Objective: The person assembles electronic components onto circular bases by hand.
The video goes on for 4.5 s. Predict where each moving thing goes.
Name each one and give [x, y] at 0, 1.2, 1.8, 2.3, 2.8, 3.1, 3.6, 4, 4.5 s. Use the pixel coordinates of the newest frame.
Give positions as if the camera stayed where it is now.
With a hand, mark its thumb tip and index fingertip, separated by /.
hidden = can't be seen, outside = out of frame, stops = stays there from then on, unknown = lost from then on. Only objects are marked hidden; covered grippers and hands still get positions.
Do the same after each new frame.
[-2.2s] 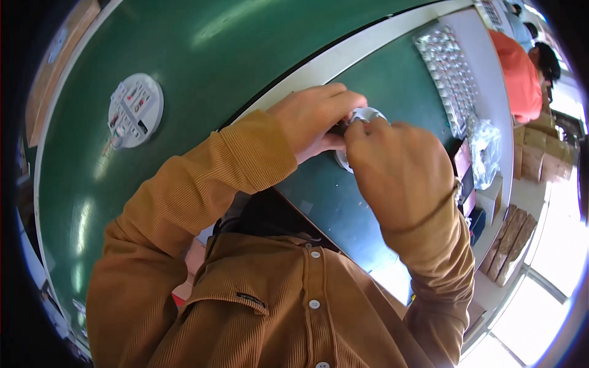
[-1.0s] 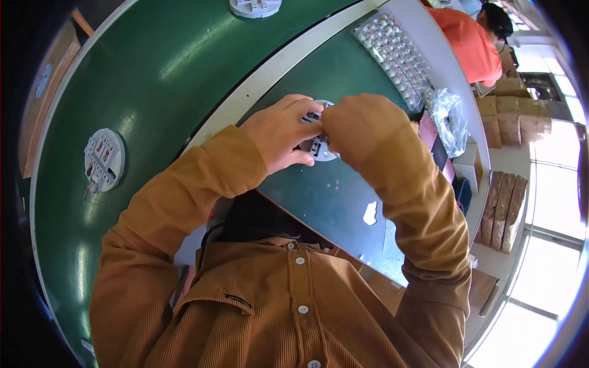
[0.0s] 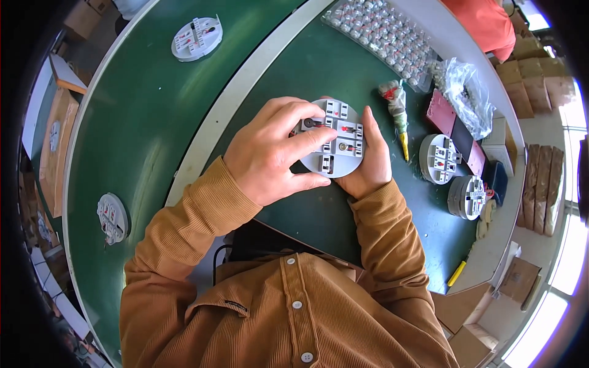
round gray socket base: [329, 138] [325, 116] [326, 109] [326, 106] [321, 100] [314, 97] [320, 99] [307, 102] [294, 100]
left hand: [313, 173]/[331, 135] [330, 134]/[325, 127] [323, 142]/[322, 132] [325, 127]/[326, 122] [318, 130]/[322, 125] [309, 126]/[313, 122] [297, 137]/[286, 92] [311, 133]/[301, 102] [289, 91]/[274, 112]
right hand: [367, 110]/[322, 103] [376, 110]/[357, 85] [368, 118]/[367, 87] [360, 121]/[367, 85] [360, 121]/[356, 86] [350, 116]/[346, 82] [368, 98]/[348, 77] [354, 100]/[311, 98] [338, 119]/[315, 107]

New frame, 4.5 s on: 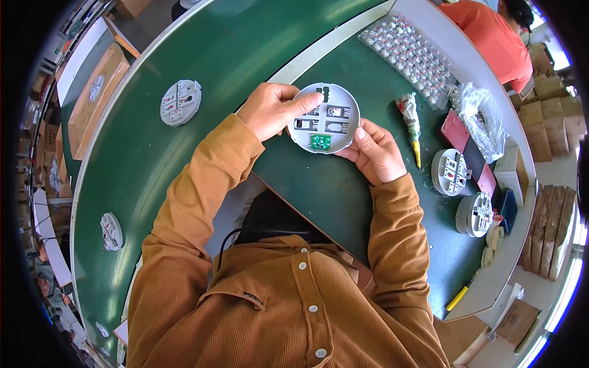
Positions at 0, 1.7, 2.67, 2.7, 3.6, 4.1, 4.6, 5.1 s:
round gray socket base: [323, 118] [330, 109] [328, 105] [329, 107] [211, 63] stops
round gray socket base: [180, 102] [180, 102] [180, 102] [180, 102] [149, 139] [377, 107] [385, 101] [367, 106]
left hand: [319, 101]/[305, 118] [316, 84]/[294, 114] [314, 90]/[306, 114] [321, 94]/[316, 113] [166, 156]/[157, 130] [354, 113]/[347, 96] [337, 113]/[342, 106] [347, 139]/[355, 102]

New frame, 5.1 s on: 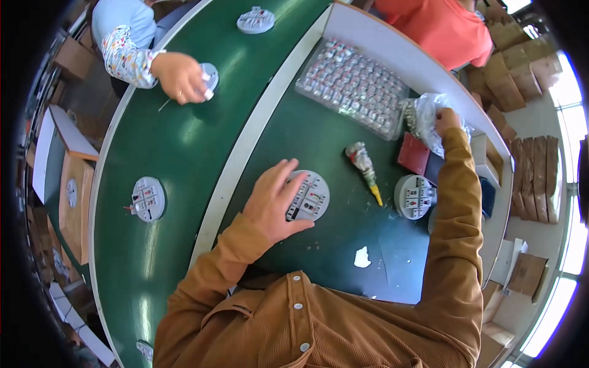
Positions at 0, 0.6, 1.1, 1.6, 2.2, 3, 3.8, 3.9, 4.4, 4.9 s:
round gray socket base: [305, 197] [305, 180] [300, 175] [303, 170] [305, 167] [299, 158] [296, 154] [295, 153] [297, 147] [298, 144]
small component with red wires: hidden hidden hidden hidden [355, 55] [318, 124] [302, 166] [302, 166] [297, 161] [296, 158]
small metal contact: hidden [312, 187] [303, 179] [308, 168] stops
left hand: [303, 208]/[298, 169] [312, 209]/[311, 162] [302, 210]/[306, 156] [305, 207]/[304, 152] [312, 200]/[307, 151] [296, 189]/[294, 135] [296, 185]/[293, 131] [295, 184]/[292, 131] [296, 180]/[294, 129] [299, 177]/[297, 127]
right hand: [434, 120]/[433, 118] [337, 201]/[335, 186] [319, 196]/[314, 188] [338, 151]/[338, 140] [352, 55]/[360, 51] [326, 136]/[322, 123] [308, 173]/[305, 164] [308, 173]/[305, 163] [303, 169]/[299, 159] [302, 168]/[299, 156]

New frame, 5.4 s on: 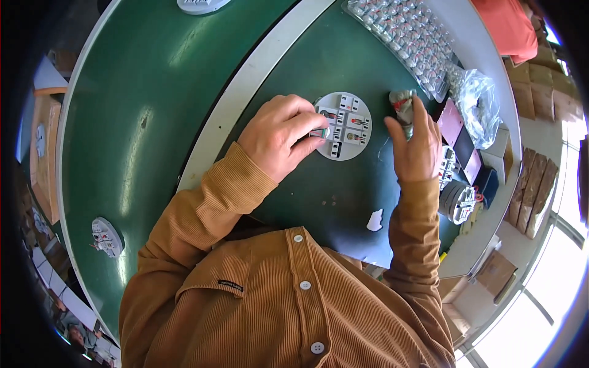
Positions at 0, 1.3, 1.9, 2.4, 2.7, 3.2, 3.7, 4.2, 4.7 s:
round gray socket base: [341, 126] [338, 107] [336, 101] [384, 114] [386, 100] [386, 106] [381, 111] [364, 109] [355, 115]
glue tube with yellow nozzle: [404, 112] [375, 131] [371, 119] [405, 116] stops
small component with red wires: [320, 132] hidden hidden hidden [327, 92] [335, 84] [336, 93] [336, 101] hidden
small metal contact: [354, 137] [354, 137] [373, 135] [389, 133] [390, 118] [383, 119] [378, 119] [372, 120] hidden
left hand: [314, 143]/[326, 119] [322, 138]/[338, 107] [328, 133]/[341, 105] [335, 138]/[347, 110] [346, 126]/[352, 110] [357, 122]/[367, 119] [361, 119]/[364, 120] [315, 134]/[351, 70] [345, 99]/[321, 103]
right hand: [402, 124]/[415, 102] [387, 145]/[382, 117] [389, 128]/[380, 112] [423, 104]/[384, 76] [409, 96]/[365, 61] [403, 99]/[372, 65] [405, 100]/[379, 66] [390, 90]/[359, 65] [395, 99]/[351, 80]

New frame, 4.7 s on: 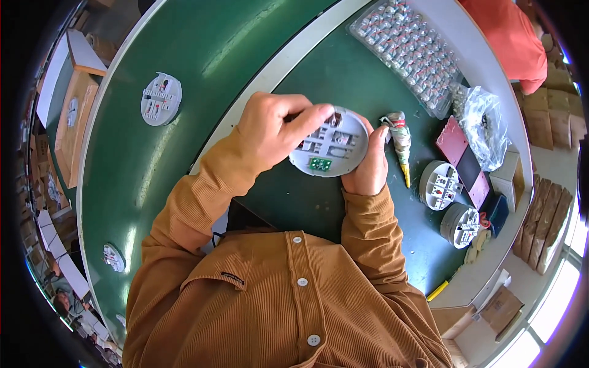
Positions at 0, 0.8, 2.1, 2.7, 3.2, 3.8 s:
round gray socket base: [329, 141] [323, 125] [150, 58] stops
round gray socket base: [161, 99] [161, 99] [161, 99] [176, 117] [361, 126] [342, 130]
small metal contact: hidden hidden hidden hidden [485, 126] [342, 133]
left hand: [325, 126]/[305, 132] [318, 96]/[290, 125] [159, 90]/[148, 68] [154, 109]/[156, 108] [302, 132]/[296, 107] [315, 168]/[335, 119]
right hand: [384, 123]/[341, 109] [373, 118]/[339, 109] [360, 132]/[337, 115] [481, 124]/[479, 124] [486, 124]/[487, 126] [336, 159]/[333, 144]

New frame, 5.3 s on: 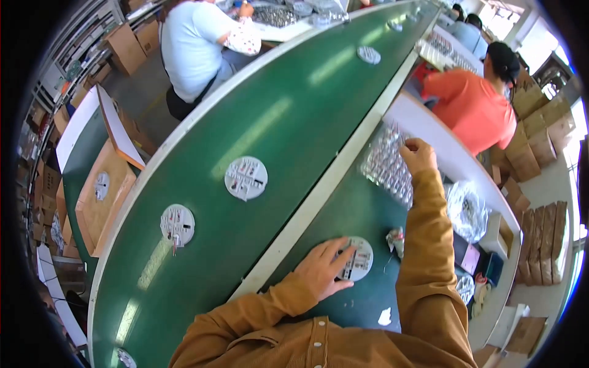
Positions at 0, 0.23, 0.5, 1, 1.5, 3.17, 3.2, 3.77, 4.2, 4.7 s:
round gray socket base: [351, 259] [346, 257] [348, 259] [349, 258] [349, 253] [353, 245] [352, 245] [366, 247] [363, 236] [375, 232]
small component with red wires: [404, 144] [357, 205] [363, 214] [336, 266] [335, 259] hidden hidden [350, 250] [347, 231] [363, 223]
small metal contact: hidden [357, 263] [357, 263] [357, 263] [357, 263] hidden hidden [373, 254] [366, 246] [376, 243]
left hand: [348, 281]/[353, 247] [346, 286]/[350, 247] [334, 278]/[338, 234] [334, 275]/[336, 236] [334, 267]/[338, 244] [341, 263]/[350, 236] [340, 263]/[350, 236] [354, 263]/[360, 232] [367, 254]/[361, 240] [367, 246]/[362, 241]
right hand: [398, 153]/[403, 149] [363, 208]/[361, 198] [365, 225]/[363, 214] [343, 270]/[336, 261] [395, 243]/[403, 224] [370, 262]/[368, 256] [369, 261]/[367, 254] [400, 225]/[373, 211] [394, 222]/[366, 205] [394, 232]/[375, 205]

